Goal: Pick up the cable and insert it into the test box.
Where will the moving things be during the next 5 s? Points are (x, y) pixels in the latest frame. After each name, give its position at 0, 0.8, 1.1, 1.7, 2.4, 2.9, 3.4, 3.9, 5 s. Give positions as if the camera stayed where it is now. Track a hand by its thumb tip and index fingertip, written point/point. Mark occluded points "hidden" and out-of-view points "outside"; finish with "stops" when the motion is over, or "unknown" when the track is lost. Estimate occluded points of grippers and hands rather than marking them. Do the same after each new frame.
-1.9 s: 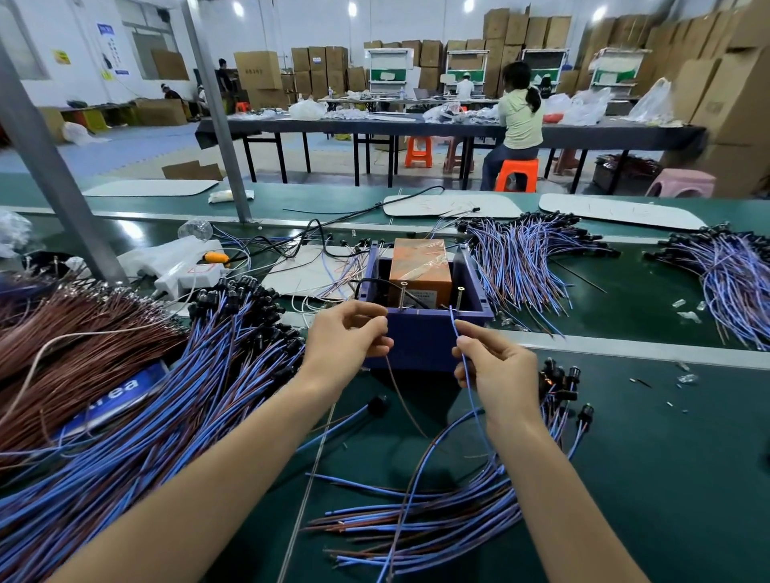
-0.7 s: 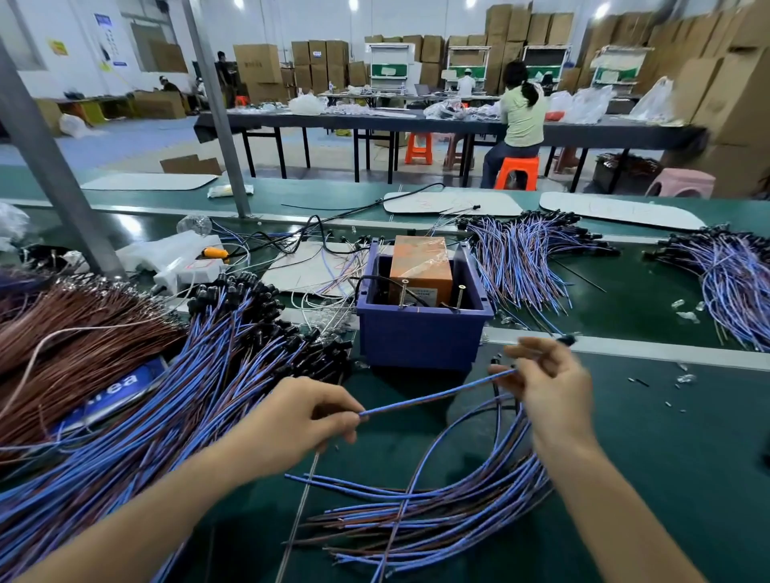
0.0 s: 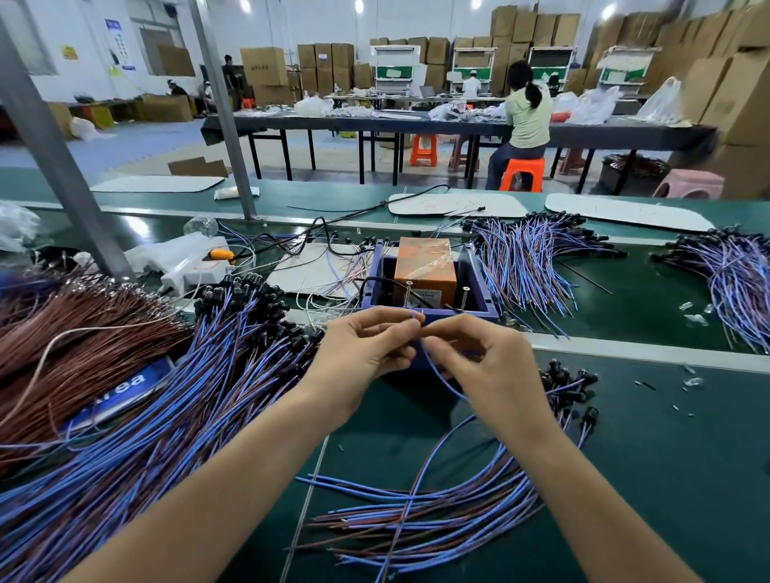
blue and brown cable with black socket: (463, 398) (459, 395) (461, 390) (465, 398) (463, 394) (465, 396) (470, 381) (473, 376) hidden
left hand: (418, 328)/(423, 324) (407, 306)/(410, 310) (405, 302)/(404, 305) (403, 305)/(402, 307) (404, 305)/(403, 307) (403, 308)/(402, 311) (402, 305)/(405, 309) (399, 296)/(403, 301) (312, 393)/(302, 378)
right hand: (420, 342)/(415, 338) (467, 320)/(461, 324) (460, 317)/(455, 322) (459, 315)/(454, 319) (458, 315)/(451, 319) (475, 322)/(466, 323) (477, 298)/(474, 299) (474, 295)/(470, 295) (356, 474)/(360, 486)

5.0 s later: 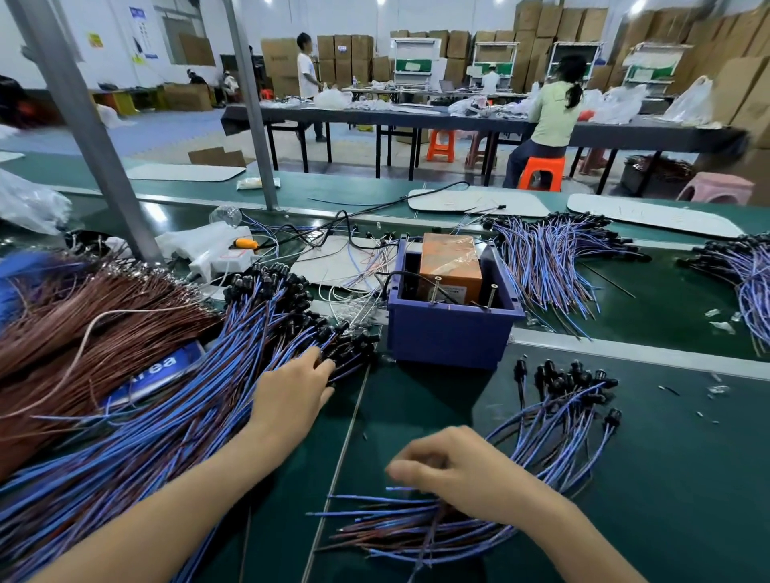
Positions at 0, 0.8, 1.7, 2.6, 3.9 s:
blue and brown cable with black socket: hidden (296, 399) (471, 444) (470, 441) (467, 421)
left hand: (336, 382)/(327, 367) (382, 361)/(385, 355) (416, 358)/(428, 378) (434, 318)/(441, 336) (420, 297)/(426, 317)
right hand: (384, 460)/(386, 473) (404, 365)/(389, 374) (544, 352)/(567, 378) (504, 330)/(492, 324) (510, 309)/(504, 310)

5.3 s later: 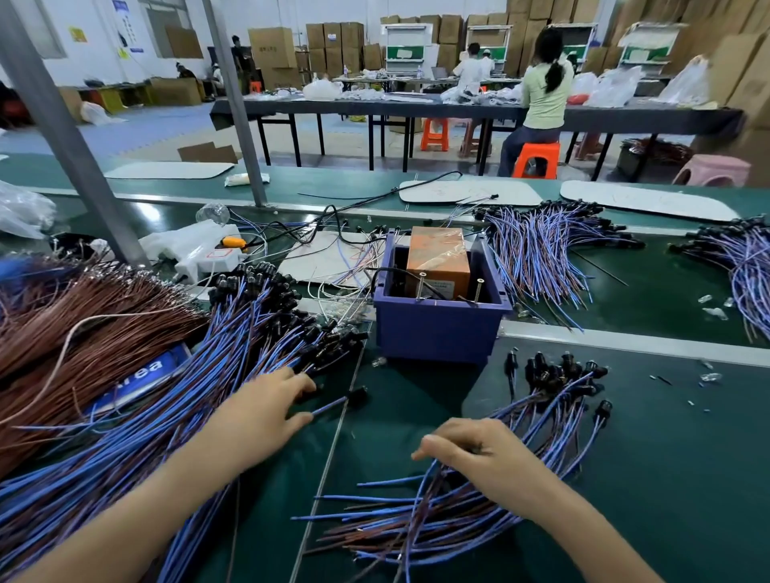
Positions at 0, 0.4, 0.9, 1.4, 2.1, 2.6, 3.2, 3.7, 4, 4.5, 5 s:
blue and brown cable with black socket: (259, 439) (315, 438) (457, 409) (472, 420) (466, 416) (464, 417) hidden hidden hidden hidden hidden
blue and brown cable with black socket: hidden hidden hidden hidden hidden hidden hidden hidden hidden (309, 415) (416, 390)
left hand: (317, 408)/(321, 390) (402, 401)/(399, 405) (367, 408)/(374, 412) (437, 331)/(443, 334) (419, 308)/(428, 317) (419, 310)/(428, 318) unknown
right hand: (420, 436)/(409, 458) (420, 377)/(398, 390) (583, 335)/(561, 349) (428, 342)/(424, 335) (470, 332)/(462, 333) (475, 327)/(465, 330) unknown

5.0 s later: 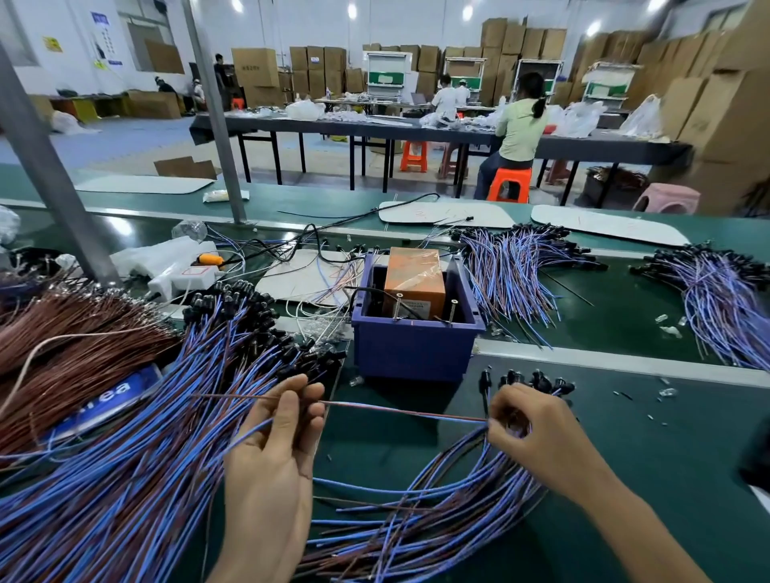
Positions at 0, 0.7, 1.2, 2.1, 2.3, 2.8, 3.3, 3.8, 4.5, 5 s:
blue and brown cable with black socket: (391, 410) (461, 468) (456, 469) (447, 444) (447, 449) hidden hidden hidden hidden hidden
blue and brown cable with black socket: hidden hidden hidden hidden hidden hidden hidden (376, 444) (461, 458) (453, 449)
left hand: (290, 392)/(305, 380) (423, 346)/(425, 334) (412, 344)/(416, 345) (398, 327)/(402, 337) (399, 329)/(405, 339) (289, 406)/(296, 370) (309, 399)/(316, 380) (359, 456)/(377, 449) (422, 366)/(429, 365) (406, 328)/(414, 334)
right hand: (489, 426)/(498, 430) (431, 374)/(421, 367) (476, 356)/(467, 360) (462, 342)/(452, 342) (455, 344)/(444, 341) (377, 472)/(352, 477) (382, 450)/(361, 448) (521, 356)/(504, 363) (421, 378)/(420, 376) (447, 352)/(440, 361)

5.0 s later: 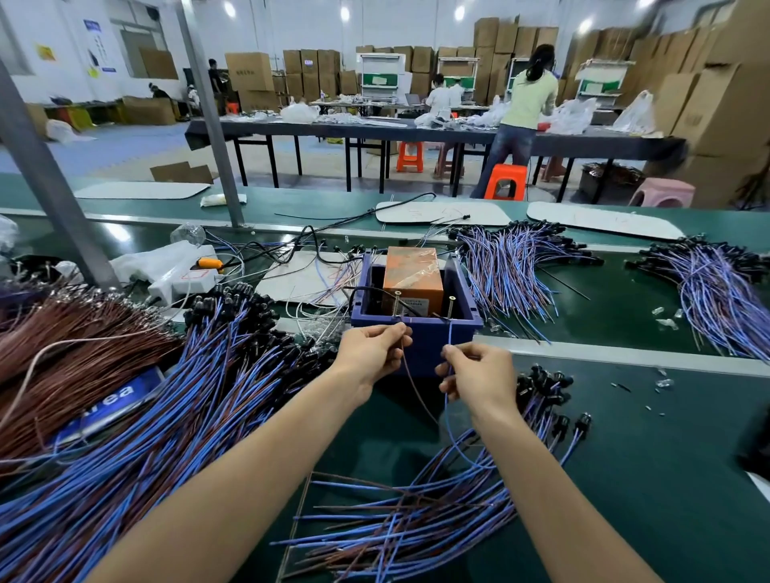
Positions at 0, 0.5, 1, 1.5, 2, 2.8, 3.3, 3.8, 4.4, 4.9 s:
blue and brown cable with black socket: (455, 442) (455, 441) (462, 420) (459, 402) (458, 401) (461, 385) (460, 387) (444, 414) hidden hidden
blue and brown cable with black socket: hidden hidden hidden hidden hidden hidden hidden hidden (214, 469) (337, 463)
left hand: (405, 325)/(413, 330) (397, 329)/(406, 335) (388, 322)/(395, 334) (386, 313)/(386, 325) (385, 307)/(381, 314) (389, 308)/(394, 308) (393, 309)/(392, 308) (383, 336)/(400, 338) (271, 420)/(294, 392) (392, 421)/(390, 415)
right hand: (446, 347)/(440, 357) (450, 344)/(441, 353) (463, 335)/(456, 341) (470, 320)/(464, 328) (466, 320)/(466, 324) (468, 317)/(470, 320) (462, 315)/(461, 315) (448, 327)/(442, 334) (374, 466)/(374, 475) (419, 373)/(404, 386)

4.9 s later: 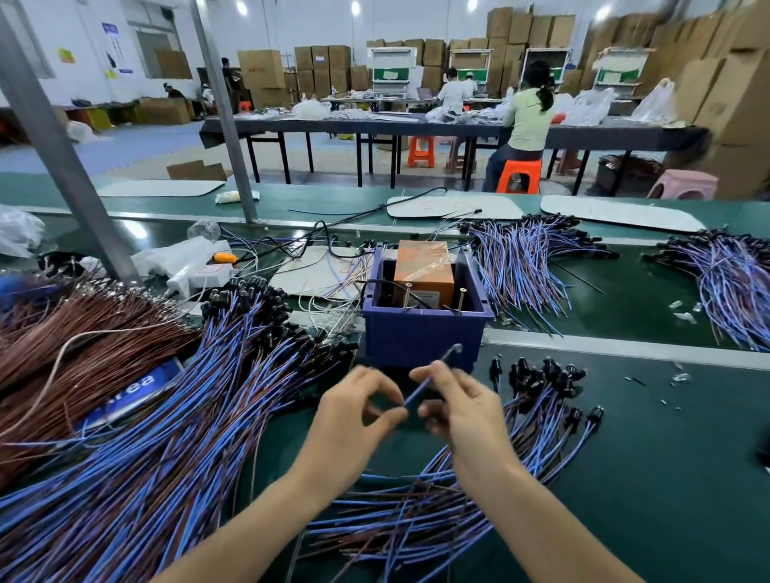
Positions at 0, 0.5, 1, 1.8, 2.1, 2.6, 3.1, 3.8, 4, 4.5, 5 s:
blue and brown cable with black socket: (349, 451) (444, 446) (478, 414) (480, 407) (479, 405) hidden hidden hidden hidden hidden hidden
blue and brown cable with black socket: hidden hidden hidden hidden hidden hidden hidden (421, 408) (456, 420) (473, 412) (472, 414)
left hand: (402, 411)/(400, 404) (377, 422)/(378, 425) (436, 320)/(439, 319) (412, 315)/(415, 321) (408, 313)/(411, 323) (347, 475)/(386, 500) (324, 382)/(334, 368) (363, 421)/(369, 429) (366, 414)/(373, 417) (434, 331)/(439, 329) (417, 315)/(425, 323)
right hand: (429, 364)/(414, 377) (548, 355)/(577, 388) (444, 328)/(443, 330) (479, 309)/(474, 311) (477, 307)/(476, 308) (411, 429)/(413, 450) (401, 432)/(397, 443) (553, 337)/(539, 334) (565, 359)/(593, 340) (427, 350)/(421, 337) (469, 328)/(461, 339)

